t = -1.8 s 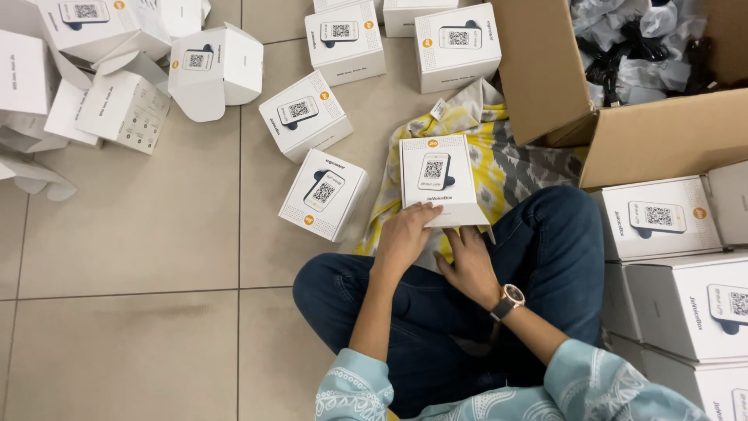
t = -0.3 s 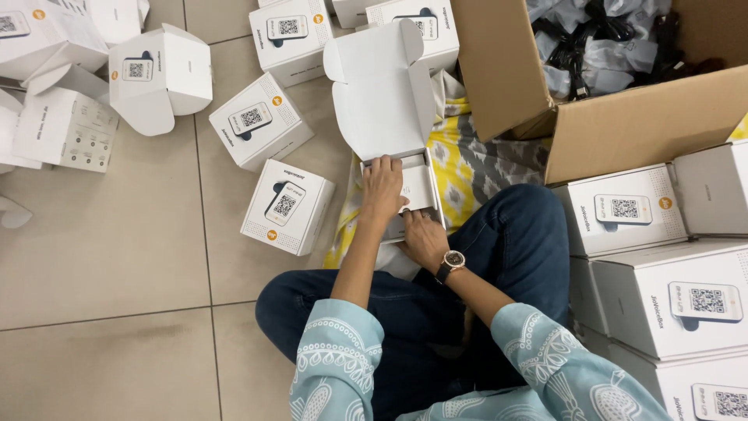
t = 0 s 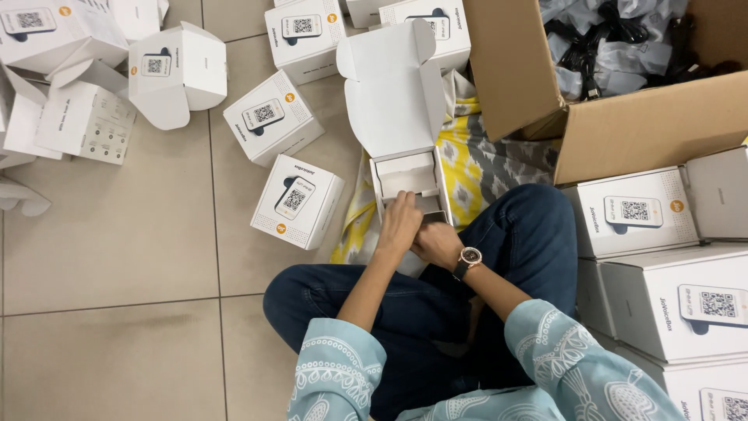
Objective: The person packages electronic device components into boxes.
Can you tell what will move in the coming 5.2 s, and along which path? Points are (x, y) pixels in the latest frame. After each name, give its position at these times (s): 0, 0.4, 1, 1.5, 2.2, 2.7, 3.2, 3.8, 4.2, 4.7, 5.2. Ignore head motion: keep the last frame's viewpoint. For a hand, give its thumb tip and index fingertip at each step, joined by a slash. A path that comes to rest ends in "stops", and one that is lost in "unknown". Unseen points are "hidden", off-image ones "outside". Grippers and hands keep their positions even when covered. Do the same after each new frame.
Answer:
coiled black cable: hidden hidden hidden hidden hidden hidden (567, 76) (418, 211) (392, 216) (409, 201) (409, 201)
power adapter in translucent wrap: hidden hidden hidden hidden hidden hidden (553, 49) (399, 183) (342, 221) (400, 235) (406, 229)
left hand: (413, 217)/(412, 217) (413, 205)/(411, 200) (567, 118)/(575, 70) (551, 122)/(546, 102) (564, 114)/(568, 97) (561, 115)/(567, 99) (567, 122)/(575, 103) (367, 180)/(394, 167) (318, 217)/(330, 210) (396, 234)/(383, 205) (419, 259)/(379, 203)
right hand: (407, 244)/(419, 239) (407, 242)/(422, 241) (449, 242)/(440, 226) (589, 30)/(595, 18) (550, 97)/(556, 92) (543, 102)/(543, 83) (565, 50)/(570, 45) (418, 179)/(421, 176) (405, 195)/(411, 192) (406, 213)/(392, 220) (400, 239)/(402, 228)

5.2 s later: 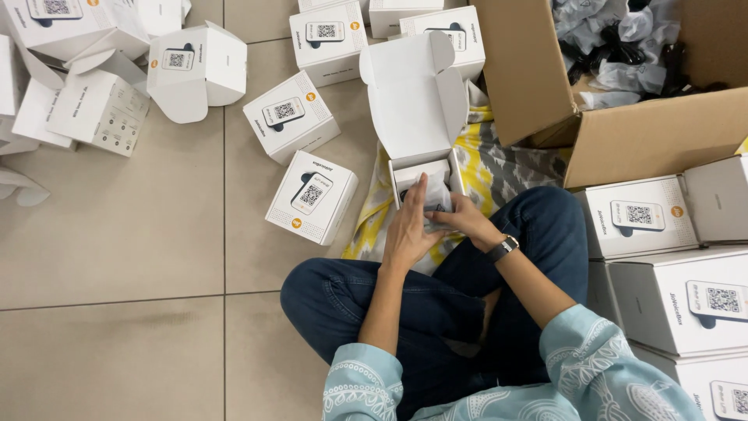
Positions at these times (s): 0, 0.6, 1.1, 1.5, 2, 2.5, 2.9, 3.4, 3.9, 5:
power adapter in translucent wrap: (436, 205) (432, 199) (399, 188) (419, 189) (423, 187) (424, 185) (423, 183) (422, 181) hidden hidden
left hand: (448, 233)/(417, 173) (437, 228)/(426, 196) (411, 194)/(390, 182) (425, 205)/(418, 179) (424, 202)/(422, 173) (422, 199)/(416, 168) (422, 197)/(416, 172) (422, 194)/(408, 174) (408, 175)/(411, 177) (423, 192)/(419, 160)
right hand: (429, 215)/(428, 208) (427, 218)/(430, 201) (432, 204)/(443, 172) (431, 220)/(442, 172) (436, 215)/(442, 170) (439, 211)/(444, 169) (441, 211)/(444, 170) (438, 207)/(445, 164) (428, 200)/(459, 156) (436, 206)/(439, 164)

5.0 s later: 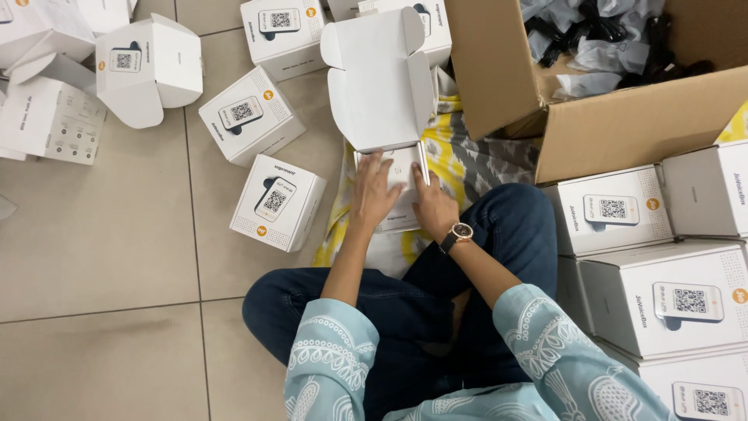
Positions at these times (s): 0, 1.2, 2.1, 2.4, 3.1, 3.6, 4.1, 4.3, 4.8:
white product box with QR code picture: (392, 182) (400, 179) (387, 191) (395, 189) (394, 186) (395, 187) (389, 176) (388, 178) (421, 162)
left hand: (400, 194)/(395, 160) (377, 197)/(372, 185) (382, 201)/(349, 186) (395, 216)/(387, 206) (399, 228)/(386, 212) (402, 238)/(376, 205) (396, 228)/(371, 207) (394, 216)/(373, 201) (395, 190)/(382, 174)
right hand: (415, 207)/(416, 163) (428, 199)/(426, 190) (405, 189)/(418, 156) (408, 206)/(431, 191) (409, 206)/(431, 200) (403, 221)/(420, 192) (412, 218)/(432, 194) (410, 219)/(430, 192) (476, 232)/(500, 191)

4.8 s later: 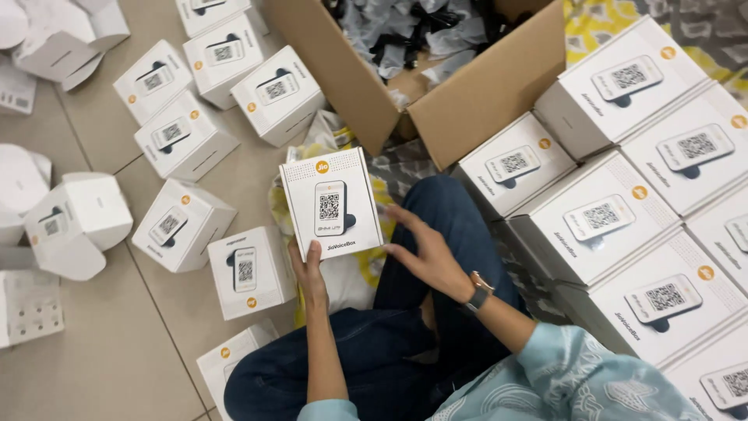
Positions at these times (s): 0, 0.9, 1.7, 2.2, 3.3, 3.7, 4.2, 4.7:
white product box with QR code picture: (331, 206) (524, 152) (537, 159) stops
white product box with QR code picture: (250, 271) (250, 271) (271, 260) (273, 248) (344, 221) (368, 242) (350, 215) (342, 230)
left hand: (315, 240)/(306, 229) (498, 165)/(454, 144) (288, 284)/(224, 273) (254, 270)/(223, 279) (287, 247)/(282, 235) (308, 259)/(301, 237) (309, 246)/(322, 249) (319, 281)/(323, 279)
right hand: (388, 249)/(391, 207) (548, 160)/(590, 128) (355, 258)/(348, 237) (295, 286)/(291, 255) (352, 235)/(349, 213) (334, 213)/(325, 198) (360, 212)/(365, 209) (347, 225)/(351, 194)

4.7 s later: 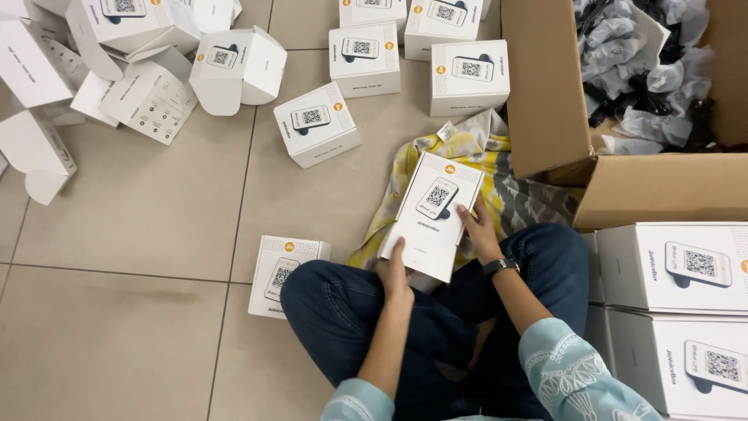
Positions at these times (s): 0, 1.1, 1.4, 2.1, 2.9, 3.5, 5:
white product box with QR code picture: (436, 210) (441, 209) (433, 207) (438, 203) (449, 200) (438, 204) (438, 204)
left hand: (402, 239)/(400, 239) (450, 167)/(418, 136) (442, 217)/(444, 181) (437, 233)/(435, 233) (496, 192)/(501, 182) (636, 155)/(591, 141) (624, 141)/(597, 143)
right hand: (457, 208)/(473, 185) (421, 252)/(432, 233) (419, 258)/(432, 232) (425, 260)/(432, 252) (438, 257)/(437, 246) (676, 73)/(670, 66) (543, 117)/(548, 127)

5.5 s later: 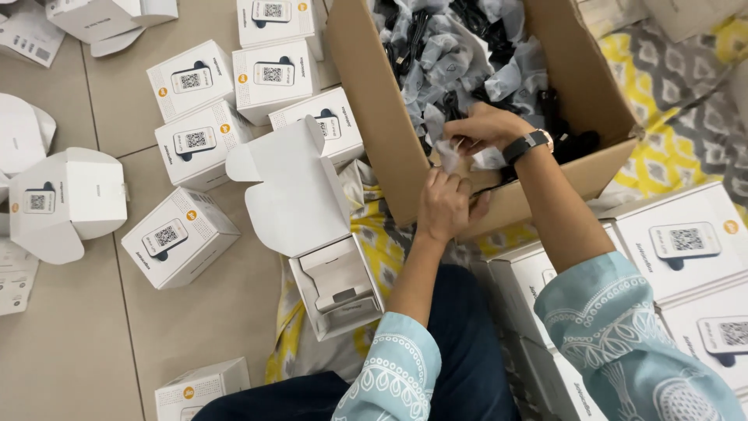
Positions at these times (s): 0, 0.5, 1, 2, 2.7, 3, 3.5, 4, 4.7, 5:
coiled black cable: (464, 143) (351, 295) (317, 313) (325, 325) (325, 325) (325, 325) (325, 325) hidden hidden hidden
power adapter in translucent wrap: (450, 156) (361, 299) (299, 336) (334, 328) (342, 284) (339, 276) (331, 282) hidden hidden hidden
left hand: (490, 193)/(467, 194) (298, 302)/(342, 286) (261, 333)/(281, 329) (345, 350)/(325, 321) (336, 293)/(334, 268) (334, 286)/(324, 270) (328, 309)/(330, 304) (328, 259)/(324, 256) (341, 285)/(316, 259) (315, 255)/(277, 235)
right hand: (447, 138)/(461, 144) (382, 304)/(387, 292) (363, 292)/(342, 268) (341, 330)/(343, 308) (351, 307)/(362, 262) (350, 305)/(362, 260) (346, 305)/(362, 258) (356, 309)/(357, 267) (357, 308)/(367, 259) (351, 296)/(385, 248)

